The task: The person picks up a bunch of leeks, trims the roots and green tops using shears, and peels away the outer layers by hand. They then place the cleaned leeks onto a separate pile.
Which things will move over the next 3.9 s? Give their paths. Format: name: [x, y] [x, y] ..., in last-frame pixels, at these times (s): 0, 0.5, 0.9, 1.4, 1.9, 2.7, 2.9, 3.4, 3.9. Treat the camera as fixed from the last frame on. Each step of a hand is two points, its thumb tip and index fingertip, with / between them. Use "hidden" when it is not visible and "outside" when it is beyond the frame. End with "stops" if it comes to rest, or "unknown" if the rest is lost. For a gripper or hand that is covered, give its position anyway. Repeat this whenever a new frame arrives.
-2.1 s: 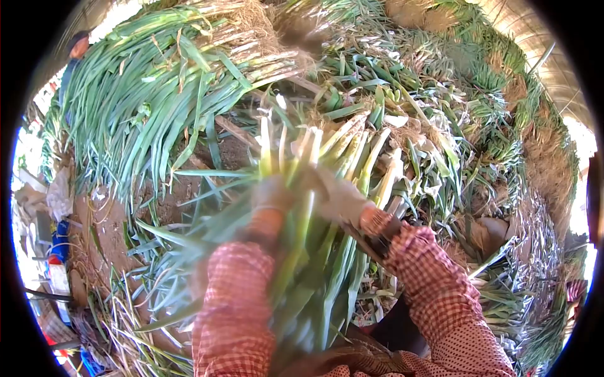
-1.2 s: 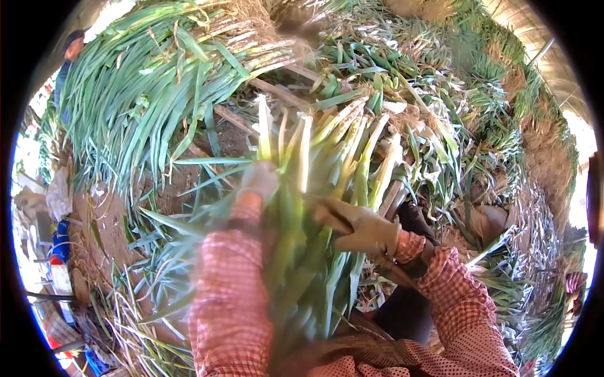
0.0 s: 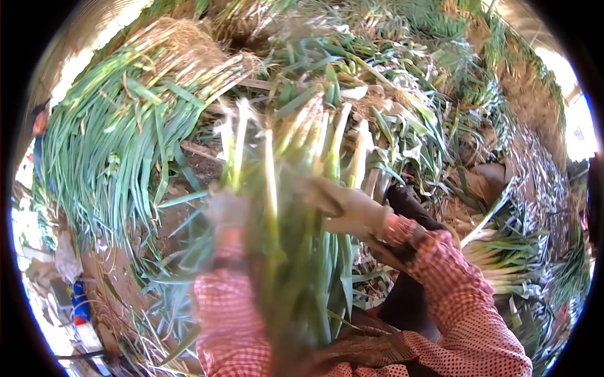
small cutting tool: [319, 196] [383, 219] [398, 210] hidden hidden hidden hidden hidden [388, 235]
pair of slim leeks: [231, 187] [313, 195] [309, 182] [430, 136] outside hidden hidden hidden hidden
bunch of leeks: [307, 203] [307, 203] [307, 203] [307, 203] [307, 203] [307, 203] [307, 203] [307, 203] [318, 219]
left hand: [244, 190]/[231, 192] [307, 207]/[299, 199] [310, 193]/[296, 185] [428, 148]/[419, 133] outside outside [231, 279]/[226, 270] [251, 207]/[238, 202] [331, 230]/[309, 212]
right hand: [325, 221]/[313, 182] [381, 239]/[386, 201] [393, 228]/[401, 199] [429, 201]/[470, 184] [410, 194]/[410, 185] [367, 252]/[373, 222] [377, 262]/[381, 251] [378, 251]/[375, 245] [408, 242]/[399, 228]

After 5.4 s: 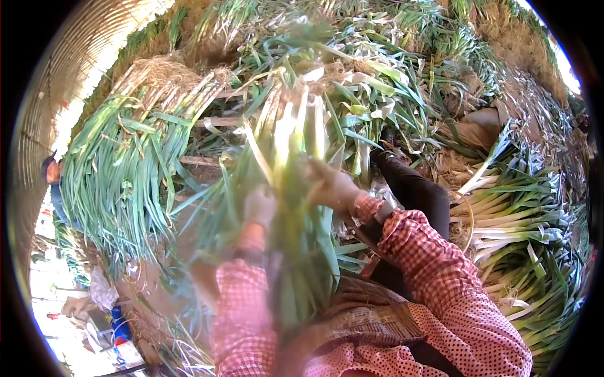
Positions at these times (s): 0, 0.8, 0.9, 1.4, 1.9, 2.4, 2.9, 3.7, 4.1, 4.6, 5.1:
small cutting tool: [308, 173] [311, 191] [296, 167] [327, 224] [293, 161] [301, 146] [269, 122] [265, 136] [269, 128] [297, 149] [310, 154]
bunch of leeks: [293, 193] [288, 197] [287, 190] [285, 190] [292, 185] [294, 173] [284, 167] [279, 175] [279, 173] [291, 172] [291, 169]
left hand: [272, 189]/[271, 191] [267, 194]/[263, 198] [275, 194]/[266, 199] [265, 182]/[255, 177] [280, 173]/[268, 174] [322, 173]/[318, 171] [248, 151]/[241, 150] [244, 173]/[239, 169] [245, 173]/[238, 169] [269, 152]/[264, 150] [274, 150]/[266, 148]
right hand: [314, 200]/[315, 163] [318, 211]/[315, 173] [303, 182]/[303, 154] [339, 235]/[322, 188] [312, 170]/[298, 147] [316, 169]/[300, 132] [278, 131]/[275, 124] [270, 153]/[269, 134] [277, 139]/[275, 120] [306, 163]/[298, 138] [316, 170]/[304, 142]

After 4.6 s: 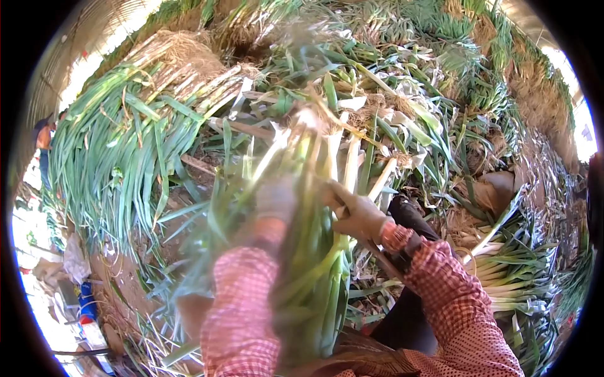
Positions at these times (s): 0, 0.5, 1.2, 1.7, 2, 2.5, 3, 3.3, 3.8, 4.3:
small cutting tool: [330, 198] [346, 211] [338, 249] [328, 183] [324, 181] [305, 171] [299, 178] [307, 156] [288, 190] [267, 178]
bunch of leeks: [310, 212] [311, 207] [311, 223] [308, 216] [301, 220] [299, 215] [304, 215] [306, 208] [308, 220] [302, 224]
left hand: [292, 187]/[286, 182] [298, 185]/[288, 179] [293, 207]/[281, 193] [300, 213]/[286, 195] [289, 231]/[278, 209] [274, 179]/[270, 178] [276, 183]/[265, 178] [281, 180]/[265, 170] [288, 199]/[277, 189] [237, 167]/[226, 164]
right hand: [338, 219]/[333, 184] [350, 233]/[341, 193] [346, 270]/[339, 224] [333, 194]/[334, 168] [334, 202]/[327, 170] [315, 185]/[313, 164] [309, 197]/[307, 168] [309, 179]/[308, 152] [307, 207]/[297, 185] [276, 195]/[273, 168]

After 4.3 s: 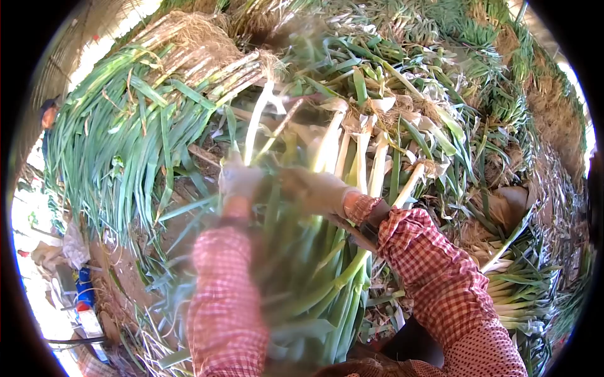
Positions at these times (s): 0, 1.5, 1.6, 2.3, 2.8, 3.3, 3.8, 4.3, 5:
small cutting tool: [287, 181] [292, 247] [289, 224] [296, 235] [302, 167] [297, 156] [302, 174] [327, 160] [403, 211]
left hand: [252, 164]/[239, 159] [258, 192]/[246, 185] [258, 191]/[246, 184] [266, 187]/[253, 182] [276, 189]/[268, 189] [274, 188]/[265, 191] [275, 196]/[268, 190] [270, 193]/[262, 188] [302, 205]/[290, 196]
right hand: [297, 201]/[294, 169] [304, 263]/[299, 224] [302, 252]/[300, 216] [308, 261]/[307, 221] [304, 192]/[302, 168] [304, 184]/[299, 157] [309, 186]/[310, 165] [346, 197]/[345, 169] [404, 231]/[414, 198]

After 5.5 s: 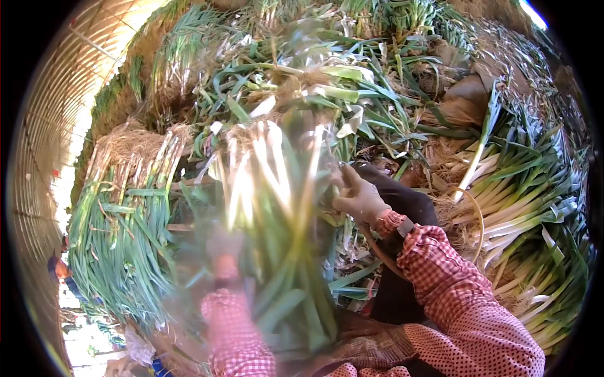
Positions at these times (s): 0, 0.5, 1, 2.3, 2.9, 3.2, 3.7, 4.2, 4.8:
small cutting tool: [338, 177] [361, 178] hidden hidden hidden hidden hidden hidden hidden
bunch of leeks: [274, 231] [278, 229] [273, 232] [293, 229] [297, 230] [300, 224] [296, 227] [264, 221] [262, 217]
left hand: [240, 227]/[223, 223] [327, 235]/[307, 224] [293, 211]/[282, 208] [300, 208]/[302, 206] [308, 215]/[306, 213] [310, 203]/[307, 203] [311, 190]/[306, 188] [264, 185]/[259, 181] [225, 181]/[223, 184]
right hand: [335, 199]/[345, 166] [355, 204]/[370, 172] [354, 164]/[336, 178] [330, 177]/[310, 180] [330, 182]/[323, 178] [335, 179]/[332, 176] [330, 184]/[313, 187] [282, 163]/[271, 169] [268, 159]/[262, 166]

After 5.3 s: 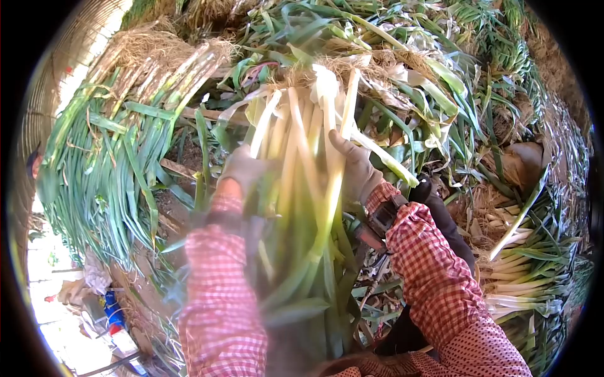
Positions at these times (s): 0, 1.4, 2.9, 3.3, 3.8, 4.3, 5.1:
bunch of leeks: [302, 212] [295, 231] outside outside outside outside outside
pale leek leaf scrap: [389, 160] [389, 160] [431, 228] [436, 23] hidden hidden hidden
left hand: [280, 159]/[257, 154] [282, 187]/[283, 173] outside/[265, 364] outside/[291, 376] outside outside outside
right hand: [338, 131]/[321, 143] [353, 189]/[309, 181] [405, 283]/[392, 277] [411, 98]/[426, 85] [335, 371]/[343, 345] [349, 342]/[334, 320] [361, 375]/[382, 366]

